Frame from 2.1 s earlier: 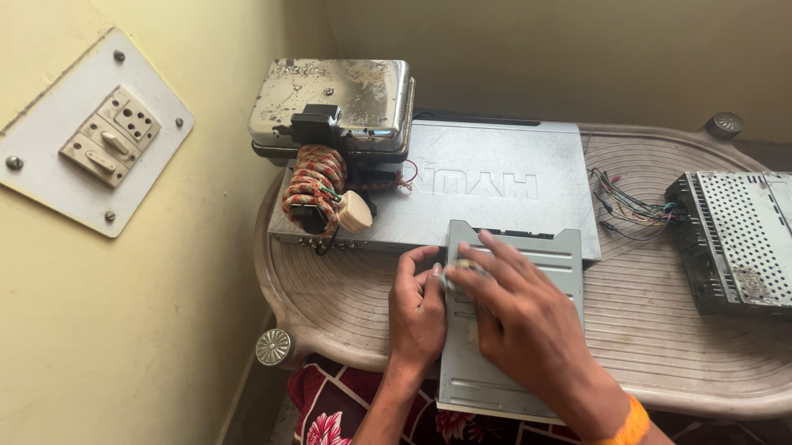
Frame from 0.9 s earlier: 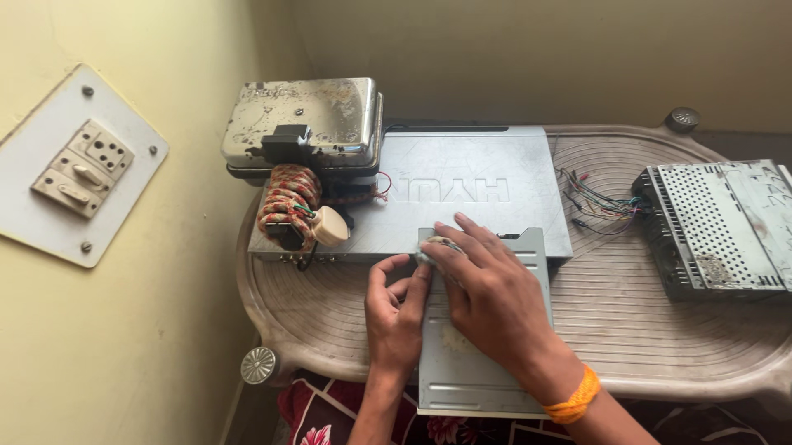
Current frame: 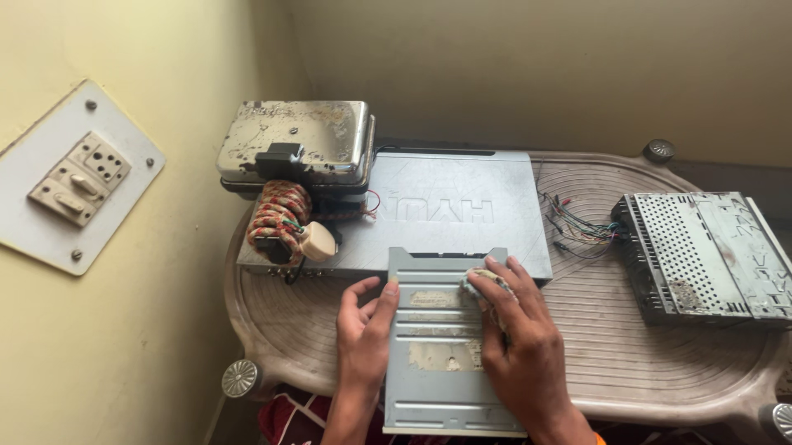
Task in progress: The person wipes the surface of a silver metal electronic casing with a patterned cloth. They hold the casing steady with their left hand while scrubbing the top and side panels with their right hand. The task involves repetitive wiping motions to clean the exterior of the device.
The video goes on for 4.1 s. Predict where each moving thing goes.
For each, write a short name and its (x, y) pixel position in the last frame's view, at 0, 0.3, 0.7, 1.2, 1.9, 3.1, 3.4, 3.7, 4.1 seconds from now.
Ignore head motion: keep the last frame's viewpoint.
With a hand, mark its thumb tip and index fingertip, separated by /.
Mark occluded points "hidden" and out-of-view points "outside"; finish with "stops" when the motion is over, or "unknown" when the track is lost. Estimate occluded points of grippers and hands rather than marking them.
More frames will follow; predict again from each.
ribbed silver metal drive casing: (450, 341) (432, 337) (425, 334) stops
small patterned cloth: (484, 288) (467, 281) (456, 282) (461, 256) (463, 254) (471, 260) (444, 272) (468, 267) (416, 264)
left hand: (389, 285)/(379, 280) (370, 285)/(356, 278) (396, 263)/(362, 242) (414, 224)/(405, 242) (410, 218)/(402, 240) (406, 217)/(400, 240) (406, 218)/(400, 240) (406, 216)/(402, 239) (394, 211)/(402, 232)
right hand: (486, 313)/(474, 276) (469, 309)/(457, 271) (464, 307)/(448, 270) (469, 282)/(453, 250) (472, 278)/(452, 250) (483, 289)/(460, 263) (465, 296)/(435, 275) (485, 293)/(456, 269) (430, 287)/(405, 261)

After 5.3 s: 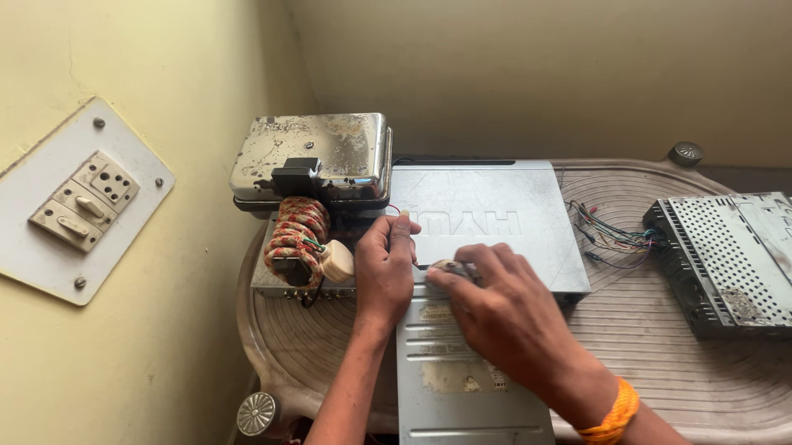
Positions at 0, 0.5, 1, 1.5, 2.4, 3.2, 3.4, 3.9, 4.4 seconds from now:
small patterned cloth: (450, 271) (510, 272) (427, 272) (424, 267) (517, 274) (514, 275) (485, 275) (393, 279) (519, 271)
left hand: (404, 215)/(419, 237) (405, 214)/(421, 234) (387, 214)/(414, 230) (383, 220)/(416, 223) (403, 224)/(413, 229) (437, 326)/(409, 310) (442, 331)/(417, 308) (439, 340)/(415, 314) (435, 325)/(417, 307)
right hand: (454, 296)/(436, 274) (501, 296)/(483, 271) (424, 298)/(411, 275) (420, 299)/(408, 270) (510, 296)/(496, 270) (503, 301)/(492, 270) (473, 299)/(463, 273) (388, 308)/(375, 288) (513, 300)/(497, 273)

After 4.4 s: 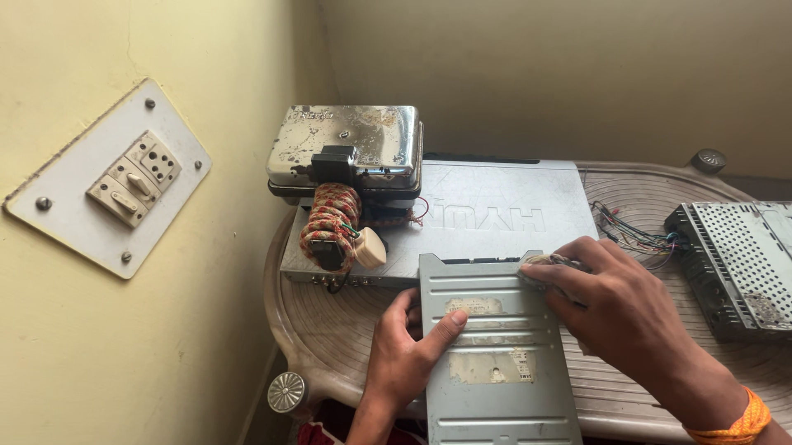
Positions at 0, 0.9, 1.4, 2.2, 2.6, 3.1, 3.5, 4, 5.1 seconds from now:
small patterned cloth: (544, 266) (440, 272) (533, 282) (416, 263) (432, 265) (438, 277) (448, 274) (531, 247) (555, 316)
left hand: (462, 314)/(440, 298) (411, 291)/(436, 293) (416, 289)/(443, 304) (401, 286)/(438, 299) (408, 289)/(432, 296) (408, 288)/(432, 294) (419, 291)/(434, 298) (428, 289)/(417, 287) (434, 293)/(441, 310)
right hand: (538, 293)/(523, 267) (441, 297)/(430, 282) (530, 313)/(512, 286) (414, 285)/(404, 271) (427, 290)/(417, 268) (434, 304)/(424, 285) (451, 299)/(436, 276) (519, 264)/(512, 247) (539, 337)/(530, 306)

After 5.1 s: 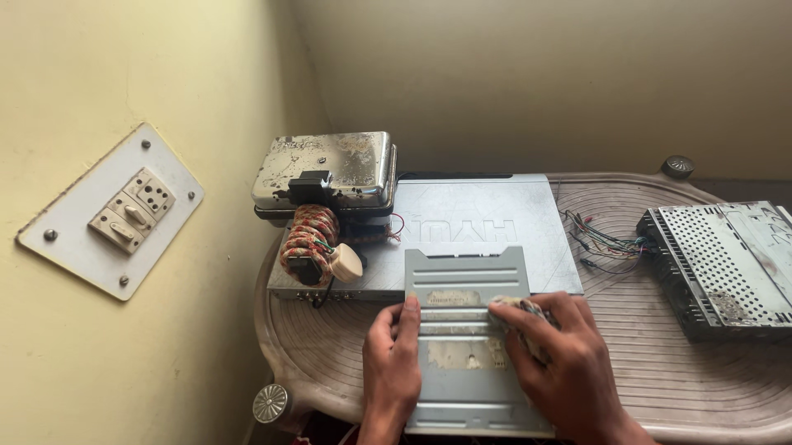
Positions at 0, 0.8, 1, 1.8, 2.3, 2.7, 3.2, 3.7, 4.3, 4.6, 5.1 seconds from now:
ribbed silver metal drive casing: (473, 337) (473, 314) (473, 313) (480, 319) (482, 319) stops
small patterned cloth: (520, 313) (515, 290) (500, 262) (437, 261) (428, 300) (429, 259) (440, 306) (441, 253) (527, 270) (448, 271) (494, 295)
left hand: (409, 298)/(420, 314) (420, 284)/(425, 299) (423, 286)/(426, 300) (409, 284)/(430, 306) (391, 289)/(425, 298) (395, 288)/(428, 298) (395, 287)/(427, 302) (424, 290)/(428, 298) stops
right hand: (507, 334)/(496, 305) (505, 312)/(493, 280) (486, 285)/(476, 259) (438, 282)/(424, 262) (439, 323)/(419, 306) (433, 278)/(416, 262) (445, 331)/(424, 313) (444, 279)/(427, 260) (523, 291)/(506, 269) (459, 295)/(436, 274) (507, 323)/(472, 299)

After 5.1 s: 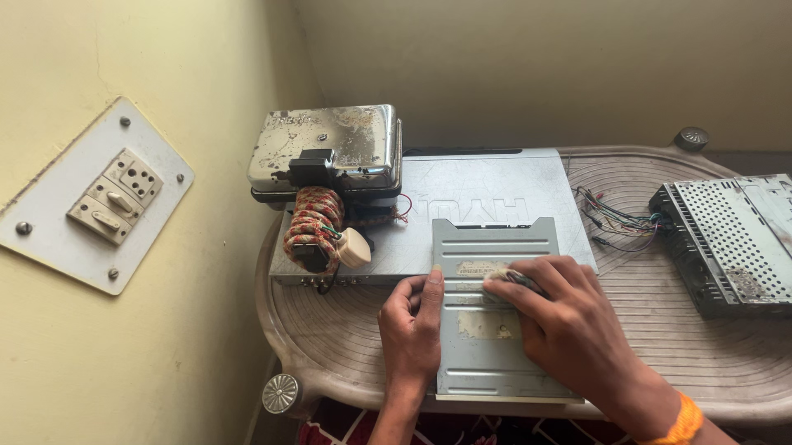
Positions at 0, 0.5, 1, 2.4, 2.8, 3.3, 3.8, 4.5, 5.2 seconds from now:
small patterned cloth: (511, 279) (462, 308) (444, 292) (477, 292) (469, 307) (456, 307) (439, 267) (488, 253) (496, 248)
left hand: (436, 274)/(441, 287) (415, 274)/(441, 292) (417, 274)/(440, 293) (424, 273)/(442, 295) (431, 271)/(441, 287) (418, 271)/(439, 297) (419, 269)/(438, 294) (434, 273)/(436, 285) (436, 273)/(437, 284)
right hand: (525, 309)/(489, 285) (482, 326)/(449, 312) (467, 313)/(435, 296) (473, 293)/(484, 234) (471, 313)/(461, 264) (470, 317)/(446, 280) (463, 296)/(438, 260) (498, 269)/(485, 233) (503, 260)/(491, 224)

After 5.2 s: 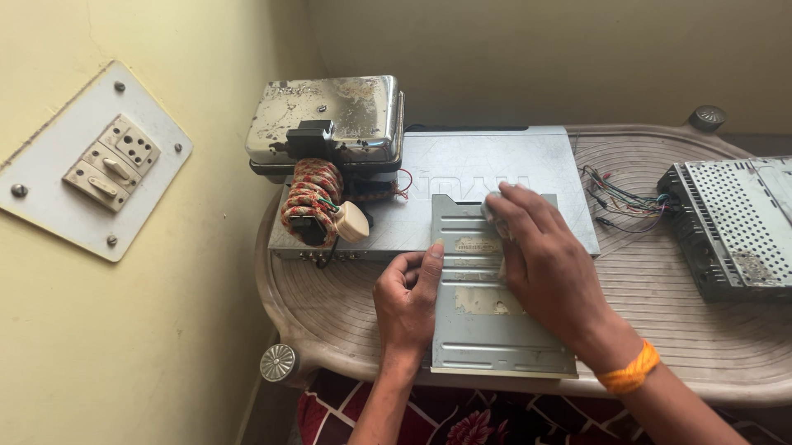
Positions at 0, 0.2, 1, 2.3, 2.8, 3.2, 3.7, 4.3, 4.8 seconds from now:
small patterned cloth: (497, 225) (500, 278) (522, 281) (523, 220) (528, 284) (528, 214) (532, 286) (524, 227) (535, 294)
left hand: (436, 249)/(437, 262) (436, 248)/(437, 263) (438, 250)/(438, 263) (453, 255)/(443, 262) stops
right hand: (505, 237)/(493, 200) (516, 298)/(498, 258) (535, 296)/(517, 254) (532, 229)/(522, 189) (536, 298)/(527, 255) (537, 225)/(528, 186) (542, 302)/(534, 254) (528, 238)/(526, 200) (544, 322)/(535, 271)

